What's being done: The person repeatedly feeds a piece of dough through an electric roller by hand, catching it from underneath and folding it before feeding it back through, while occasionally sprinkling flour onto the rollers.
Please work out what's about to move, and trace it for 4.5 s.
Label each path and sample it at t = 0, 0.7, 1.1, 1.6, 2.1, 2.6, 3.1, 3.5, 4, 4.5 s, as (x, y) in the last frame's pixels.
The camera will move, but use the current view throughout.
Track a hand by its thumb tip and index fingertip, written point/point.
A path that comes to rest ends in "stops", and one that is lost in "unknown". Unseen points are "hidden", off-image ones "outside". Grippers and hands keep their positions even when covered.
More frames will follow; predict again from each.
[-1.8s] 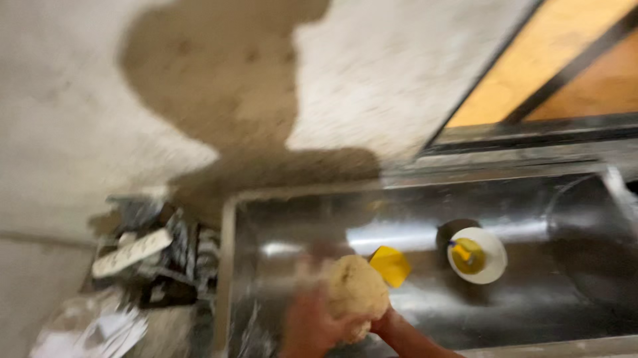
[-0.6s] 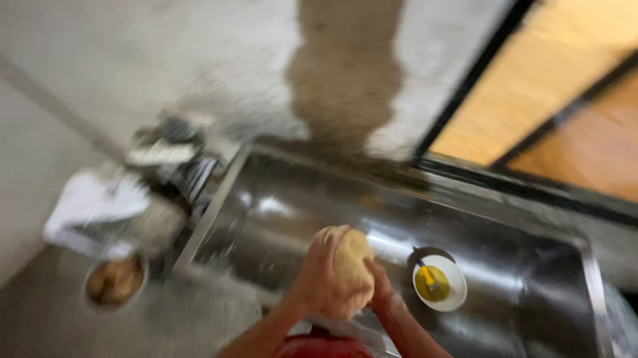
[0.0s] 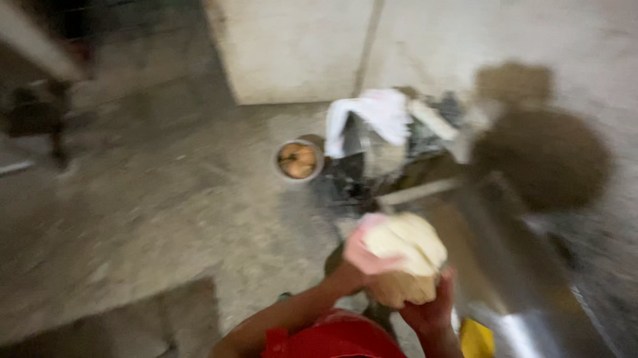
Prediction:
pale dough lump: (404, 257) (228, 193) (176, 104) (23, 86) outside outside outside outside outside outside
left hand: (405, 257)/(397, 221) (224, 188)/(196, 150) (124, 77)/(125, 74) outside/(3, 79) outside outside outside outside outside outside
right hand: (429, 259)/(411, 245) (229, 173)/(225, 173) (163, 82)/(164, 92) (45, 37)/(48, 36) (106, 62)/(115, 66) outside outside outside outside outside

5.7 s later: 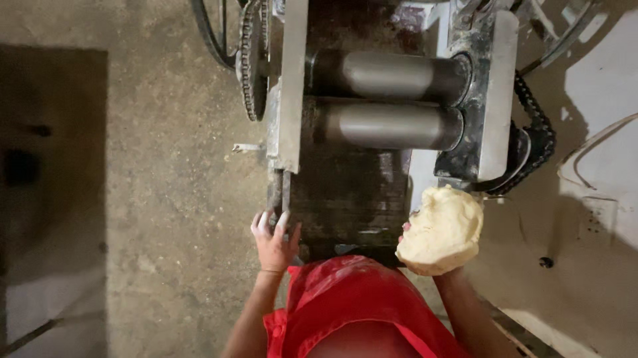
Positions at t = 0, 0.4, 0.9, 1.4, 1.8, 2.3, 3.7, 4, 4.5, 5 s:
pale dough lump: (442, 231) (413, 192) (422, 203) (434, 248) (354, 224) (349, 211) (321, 262) (319, 253) (326, 254) (321, 249)
black power plug with cord: (545, 263) (545, 263) (545, 263) (545, 263) (545, 263) (556, 259) (593, 232) (592, 232) (594, 233) (596, 235)
left hand: (298, 227)/(285, 210) (265, 217)/(282, 211) (261, 218)/(277, 211) (291, 228)/(260, 221) (335, 219)/(355, 208) (345, 213)/(360, 199) (300, 254)/(318, 230) (294, 249)/(312, 226) (299, 249)/(318, 222) (294, 244)/(312, 222)
right hand: (429, 213)/(420, 193) (412, 172)/(396, 159) (428, 179)/(406, 162) (450, 226)/(422, 200) (477, 264)/(446, 225) (554, 258)/(543, 247) (606, 229)/(589, 225) (601, 230)/(588, 225) (598, 228)/(588, 225) (593, 246)/(570, 248)

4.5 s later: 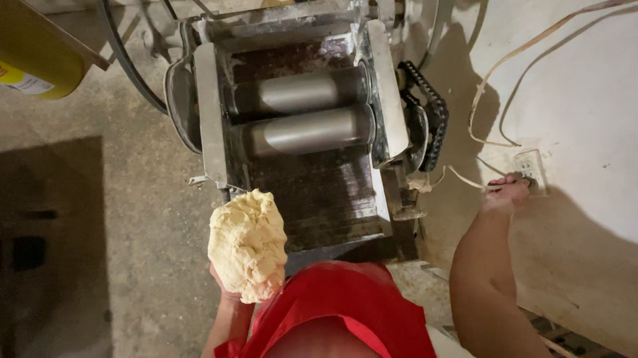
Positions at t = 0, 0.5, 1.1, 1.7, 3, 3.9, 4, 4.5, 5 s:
pale dough lump: (247, 246) (249, 245) (249, 245) (241, 256) (260, 260) (259, 245) (259, 244) (256, 248) hidden
left hand: (216, 243)/(236, 218) (221, 243)/(238, 223) (220, 245)/(237, 226) (221, 254)/(238, 233) (228, 259)/(245, 236) (228, 238)/(250, 216) (229, 238)/(251, 216) (228, 249)/(244, 230) unknown
right hand: (530, 177)/(517, 176) (528, 194)/(506, 201) (533, 175)/(518, 175) (533, 180)/(520, 177) (530, 170)/(519, 174) (540, 178)/(513, 183) (534, 184)/(509, 188) (436, 199)/(431, 199) (405, 223)/(422, 195)

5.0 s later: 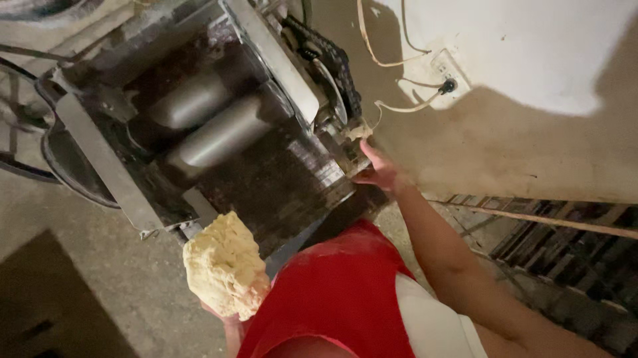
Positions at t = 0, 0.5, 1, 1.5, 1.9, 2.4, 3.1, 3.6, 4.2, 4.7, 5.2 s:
pale dough lump: hidden hidden hidden hidden hidden (227, 275) (234, 253) (228, 261) (233, 260) (226, 271) (225, 272)
black power plug with cord: (448, 87) (446, 87) (407, 127) (441, 97) (445, 92) (452, 84) (446, 90) stops
right hand: (361, 176)/(364, 143) (443, 89)/(434, 93) (405, 122)/(399, 122) (439, 94)/(430, 96) (440, 91)/(434, 96) (459, 75)/(443, 84) (442, 121)/(427, 127) (456, 74)/(438, 82) (457, 75)/(443, 86) (456, 81)/(439, 88) (458, 87)/(440, 93)

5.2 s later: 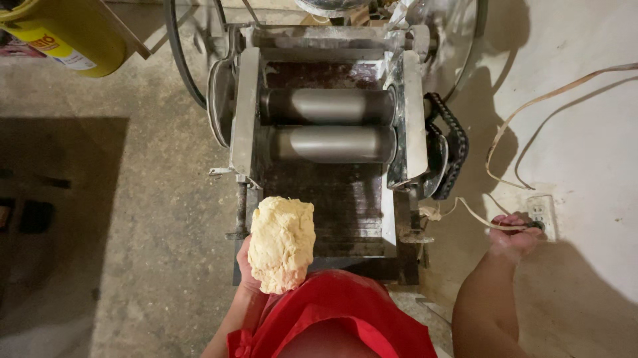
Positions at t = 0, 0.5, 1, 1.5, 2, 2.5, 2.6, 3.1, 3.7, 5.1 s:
pale dough lump: (281, 244) (281, 245) (289, 241) (286, 242) (286, 239) (291, 240) (289, 238) (285, 241) (288, 240) (290, 226)
black power plug with cord: (534, 226) (533, 225) (522, 221) (504, 226) (551, 250) (598, 242) (570, 223) (528, 225) (526, 223) (534, 226)
left hand: (254, 230)/(283, 215) (256, 232)/(280, 219) (264, 228)/(286, 219) (257, 230)/(281, 218) (250, 231)/(269, 222) (257, 229)/(277, 221) (254, 232)/(274, 223) (245, 236)/(258, 223) (244, 235)/(262, 224) (265, 218)/(286, 210)
right hand: (544, 229)/(527, 224) (556, 225)/(529, 225) (526, 223)/(512, 215) (492, 220)/(492, 216) (557, 245)/(536, 242) (605, 256)/(583, 255) (579, 239)/(562, 234) (527, 221)/(516, 221) (522, 218)/(514, 219) (452, 231)/(441, 229)

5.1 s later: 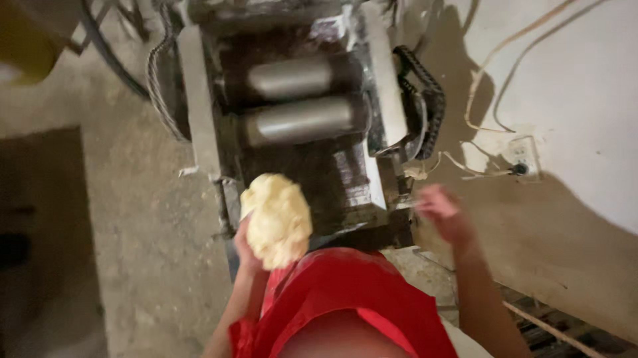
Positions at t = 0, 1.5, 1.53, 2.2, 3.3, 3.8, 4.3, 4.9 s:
pale dough lump: (276, 220) (323, 125) (323, 125) (280, 185) (280, 199) (234, 211) (234, 221) (239, 226)
left hand: (248, 217)/(269, 202) (266, 145)/(275, 132) (266, 146)/(275, 133) (241, 188)/(273, 175) (250, 195)/(278, 179) (213, 218)/(233, 200) (215, 226)/(229, 207) (222, 229)/(238, 211)
right hand: (440, 192)/(429, 192) (344, 188)/(342, 195) (344, 187)/(341, 194) (335, 172)/(333, 158) (292, 25)/(294, 8) outside (305, 11)/(299, 15) (273, 51)/(264, 42)

